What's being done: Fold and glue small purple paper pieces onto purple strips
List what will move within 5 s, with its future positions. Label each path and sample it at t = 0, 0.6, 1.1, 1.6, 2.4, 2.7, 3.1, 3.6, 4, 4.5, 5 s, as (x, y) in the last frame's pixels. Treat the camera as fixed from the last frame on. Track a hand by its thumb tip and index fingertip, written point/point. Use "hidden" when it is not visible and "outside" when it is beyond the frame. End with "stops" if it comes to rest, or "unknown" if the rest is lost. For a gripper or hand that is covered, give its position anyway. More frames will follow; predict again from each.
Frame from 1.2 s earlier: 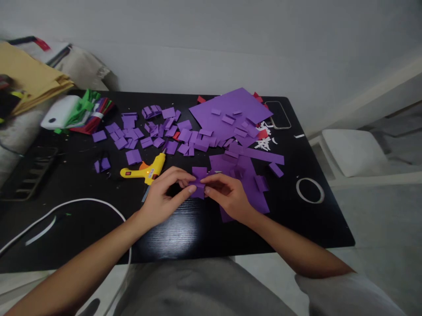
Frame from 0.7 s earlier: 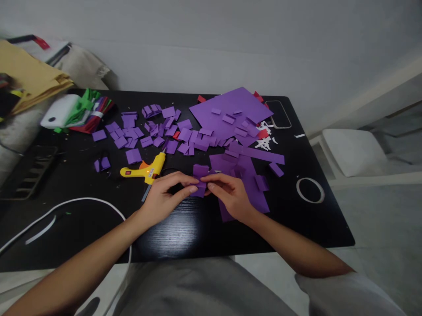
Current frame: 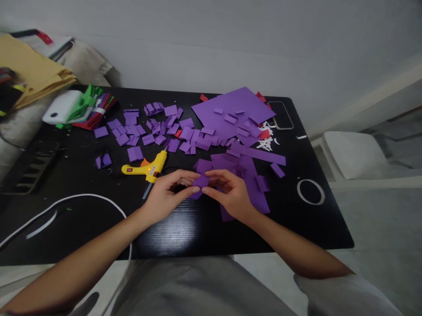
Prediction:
folded purple paper strip: (201, 180) (201, 178) (201, 178) (195, 186) (197, 185) (199, 186) (198, 183) (199, 176) (198, 182) (203, 181) (203, 182)
left hand: (199, 189)/(199, 177) (199, 190)/(199, 180) (198, 185)/(197, 173) (197, 182)/(194, 176) (197, 182)/(196, 175) (196, 185)/(197, 179) (195, 188)/(199, 184) (194, 183)/(198, 183) (199, 185)/(189, 178) (197, 185)/(192, 184) (200, 186)/(194, 187)
right hand: (201, 191)/(205, 175) (200, 193)/(203, 178) (200, 194)/(203, 181) (206, 189)/(202, 181) (206, 185)/(203, 177) (204, 186)/(201, 180) (206, 183)/(203, 178) (202, 196)/(203, 183) (202, 190)/(209, 180) (205, 185)/(212, 177) (204, 186)/(212, 180)

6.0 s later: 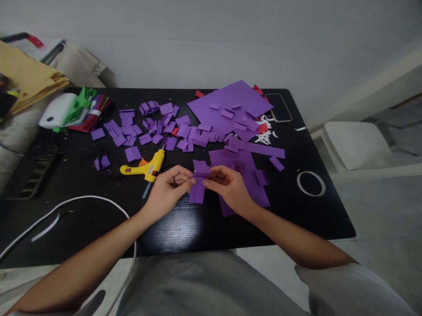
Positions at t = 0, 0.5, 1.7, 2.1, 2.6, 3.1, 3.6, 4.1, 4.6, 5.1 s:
folded purple paper strip: (199, 181) (200, 181) (197, 180) (197, 182) (196, 183) (197, 184) (196, 184) (197, 189) (203, 183) (199, 186)
left hand: (201, 182)/(193, 182) (200, 185)/(194, 182) (197, 183)/(192, 186) (198, 184)/(193, 189) (199, 185)/(192, 188) (204, 190)/(195, 191) (203, 188)/(193, 191) (202, 193)/(199, 194) (193, 185)/(189, 188) (199, 189)/(191, 196)
right hand: (200, 184)/(207, 175) (199, 185)/(202, 180) (201, 185)/(203, 183) (200, 187)/(202, 183) (199, 187)/(204, 177) (196, 191)/(202, 193) (199, 188)/(202, 189) (199, 188)/(202, 192) (203, 178)/(208, 182) (199, 185)/(204, 186)

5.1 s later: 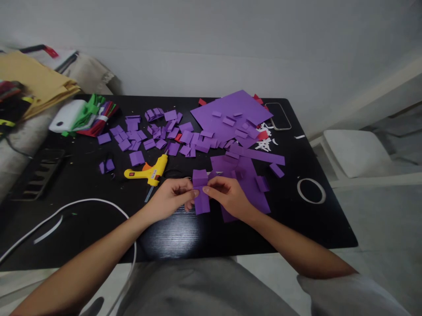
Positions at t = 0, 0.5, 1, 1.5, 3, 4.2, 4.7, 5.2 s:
folded purple paper strip: (201, 191) (201, 191) (201, 190) (200, 190) (201, 192) (205, 180) stops
left hand: (201, 194)/(192, 200) (199, 190)/(194, 199) (202, 192)/(195, 196) (203, 191)/(194, 200) (200, 193)/(192, 200) (195, 193)/(196, 188) (192, 191)/(193, 181) (196, 193)/(197, 184)
right hand: (201, 190)/(206, 191) (200, 190)/(205, 193) (199, 192)/(204, 194) (199, 190)/(204, 193) (202, 187)/(204, 190) (205, 185)/(212, 180) (204, 188)/(208, 184) (209, 189)/(207, 182)

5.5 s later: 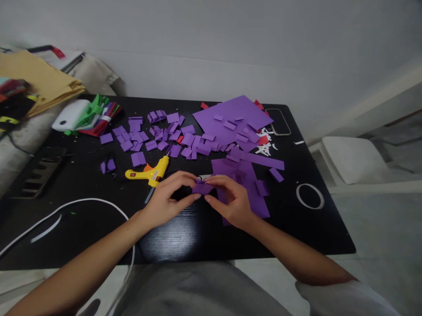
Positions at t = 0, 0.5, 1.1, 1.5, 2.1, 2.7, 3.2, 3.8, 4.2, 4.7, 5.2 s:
folded purple paper strip: (202, 187) (203, 186) (207, 187) (208, 184) (208, 191) (201, 196) (200, 191) (199, 189) (199, 188) (201, 189) (199, 192)
left hand: (199, 195)/(198, 189) (194, 190)/(194, 190) (196, 192)/(195, 185) (194, 192)/(196, 194) (191, 191)/(194, 194) (187, 186)/(192, 193) (187, 187)/(196, 186) (197, 189)/(196, 186) (196, 187)/(196, 182) (198, 191)/(198, 186) (196, 188)/(197, 187)
right hand: (206, 196)/(207, 184) (203, 197)/(206, 180) (199, 204)/(202, 184) (212, 179)/(210, 185) (207, 192)/(211, 192) (205, 191)/(207, 183) (202, 197)/(201, 188) (203, 193)/(205, 184) (203, 193)/(204, 184) (205, 190)/(205, 187) (205, 189)/(205, 186)

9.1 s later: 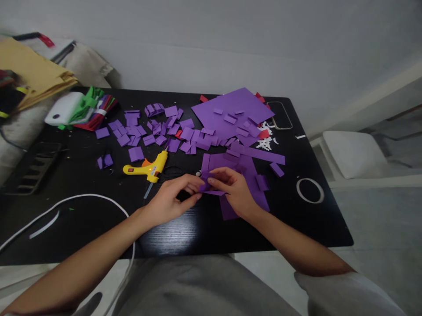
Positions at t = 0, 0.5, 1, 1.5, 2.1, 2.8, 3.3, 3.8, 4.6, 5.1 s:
folded purple paper strip: (207, 182) (205, 182) (204, 189) (204, 191) (198, 186) (199, 179) stops
left hand: (200, 194)/(203, 186) (197, 191)/(199, 191) (194, 192)/(201, 191) (193, 186)/(196, 178) (192, 182)/(194, 180) (198, 193)/(198, 184) (196, 186)/(195, 182) (195, 186)/(197, 183) (199, 184)/(195, 180) (198, 184)/(197, 180)
right hand: (207, 180)/(210, 174) (211, 175)/(209, 167) (205, 184)/(207, 170) (205, 184)/(207, 182) (204, 195)/(200, 190) (200, 195)/(202, 179) (201, 191)/(204, 182) (203, 189)/(212, 177) (204, 187)/(208, 182) (204, 187)/(210, 181)

